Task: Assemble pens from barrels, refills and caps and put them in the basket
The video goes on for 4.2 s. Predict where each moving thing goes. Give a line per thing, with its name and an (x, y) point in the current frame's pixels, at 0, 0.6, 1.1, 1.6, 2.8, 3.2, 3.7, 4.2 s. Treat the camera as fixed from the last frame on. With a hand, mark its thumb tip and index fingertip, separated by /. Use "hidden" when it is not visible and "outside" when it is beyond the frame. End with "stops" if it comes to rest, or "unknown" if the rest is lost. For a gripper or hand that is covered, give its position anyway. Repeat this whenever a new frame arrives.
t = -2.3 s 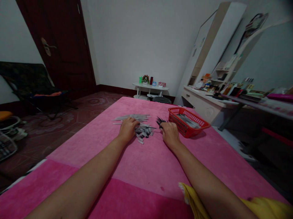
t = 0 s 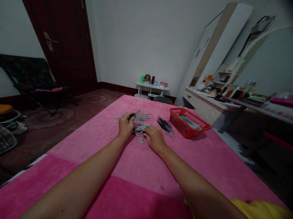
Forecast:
grey pen barrel: (134, 116) (143, 123) (145, 125) (145, 125) (147, 126) (146, 126) (146, 126) (142, 122)
left hand: (134, 117)/(135, 114) (144, 124)/(147, 123) (144, 126)/(148, 124) (144, 126)/(148, 125) (145, 128)/(148, 126) (145, 128)/(149, 127) (144, 129)/(149, 128) (143, 125)/(146, 124)
right hand: (144, 134)/(143, 133) (156, 126)/(157, 124) (155, 127)/(155, 125) (156, 127)/(154, 125) (155, 127)/(155, 132) (156, 126)/(155, 131) (154, 126)/(155, 133) (153, 126)/(151, 134)

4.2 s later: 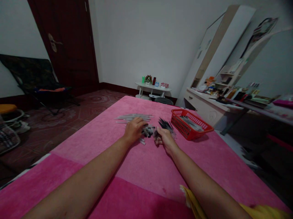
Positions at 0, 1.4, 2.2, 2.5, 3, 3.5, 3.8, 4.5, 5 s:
grey pen barrel: (144, 123) (137, 122) (143, 125) (144, 125) (181, 115) (192, 122) hidden hidden hidden
translucent pen cap: hidden (153, 130) (155, 130) (155, 133) (174, 111) hidden hidden hidden hidden
left hand: (145, 126)/(148, 125) (142, 119)/(139, 119) (148, 123)/(141, 123) (148, 124)/(142, 123) (132, 117)/(132, 117) (135, 124)/(133, 123) (135, 126)/(135, 125) (134, 122)/(135, 121) (135, 123)/(138, 122)
right hand: (155, 127)/(153, 135) (155, 131)/(153, 129) (158, 130)/(156, 130) (156, 133)/(155, 133) (184, 117)/(184, 116) (200, 122)/(201, 122) (178, 121)/(177, 120) (167, 134)/(168, 133) (171, 131)/(170, 130)

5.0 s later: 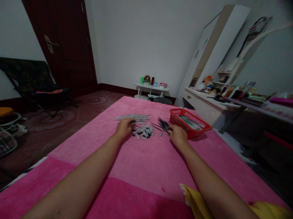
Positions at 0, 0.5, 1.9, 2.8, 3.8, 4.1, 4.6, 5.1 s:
grey pen barrel: (133, 122) (135, 123) (128, 113) (130, 115) (139, 123) (141, 124) stops
left hand: (134, 124)/(137, 122) (134, 124)/(137, 122) (129, 116)/(129, 115) (130, 117)/(130, 116) (137, 123)/(139, 121) (138, 125)/(142, 123) stops
right hand: (170, 131)/(169, 130) (168, 130)/(165, 128) (139, 141)/(134, 132) (136, 136)/(131, 133) (154, 128)/(152, 127) (158, 124)/(157, 123) (157, 124)/(158, 125) (156, 125)/(155, 124)

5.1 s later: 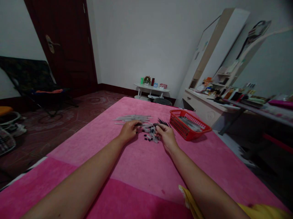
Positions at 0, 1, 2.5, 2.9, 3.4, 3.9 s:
right hand: (156, 126)/(155, 125) (156, 129)/(155, 128) (155, 128)/(155, 130) (155, 128)/(154, 132) (154, 128)/(154, 130) (154, 129)/(155, 134)

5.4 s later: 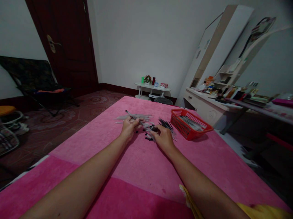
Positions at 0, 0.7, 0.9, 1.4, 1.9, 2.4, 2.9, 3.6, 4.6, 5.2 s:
grey pen barrel: (134, 119) (139, 121) (139, 121) (142, 121) (184, 110) (193, 121) hidden hidden hidden hidden
grey pen barrel: hidden hidden hidden hidden hidden hidden (133, 119) (140, 123) (144, 126) (128, 115)
translucent pen cap: (151, 131) (150, 129) (151, 129) (153, 130) (177, 104) hidden hidden hidden hidden hidden
left hand: (141, 119)/(137, 118) (145, 121)/(141, 120) (146, 120)/(143, 121) (149, 121)/(145, 121) (132, 119)/(134, 116) (131, 125)/(133, 123) (135, 122)/(138, 120) (140, 125)/(144, 122) (145, 131)/(148, 129) (130, 116)/(130, 113)
right hand: (151, 131)/(151, 131) (152, 130)/(151, 129) (154, 129)/(152, 129) (152, 130)/(154, 133) (190, 114)/(190, 114) (203, 123)/(205, 123) (173, 126)/(172, 124) (166, 129)/(163, 126) (162, 130)/(158, 130) (151, 131)/(148, 127)

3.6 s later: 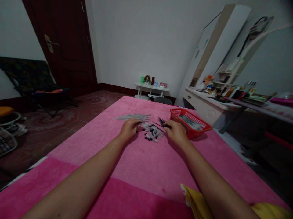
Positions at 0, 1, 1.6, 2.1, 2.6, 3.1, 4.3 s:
grey pen barrel: (139, 123) (143, 126) (127, 115) (129, 118) (133, 120) (144, 125) (146, 128)
left hand: (139, 125)/(143, 122) (145, 130)/(147, 129) (129, 116)/(130, 113) (131, 117)/(132, 114) (135, 119)/(136, 116) (144, 128)/(147, 125) (146, 130)/(149, 129)
right hand: (165, 128)/(163, 126) (161, 130)/(158, 129) (150, 131)/(147, 127) (139, 134)/(134, 133) (143, 133)/(138, 131) (152, 129)/(151, 127) (153, 129)/(151, 129)

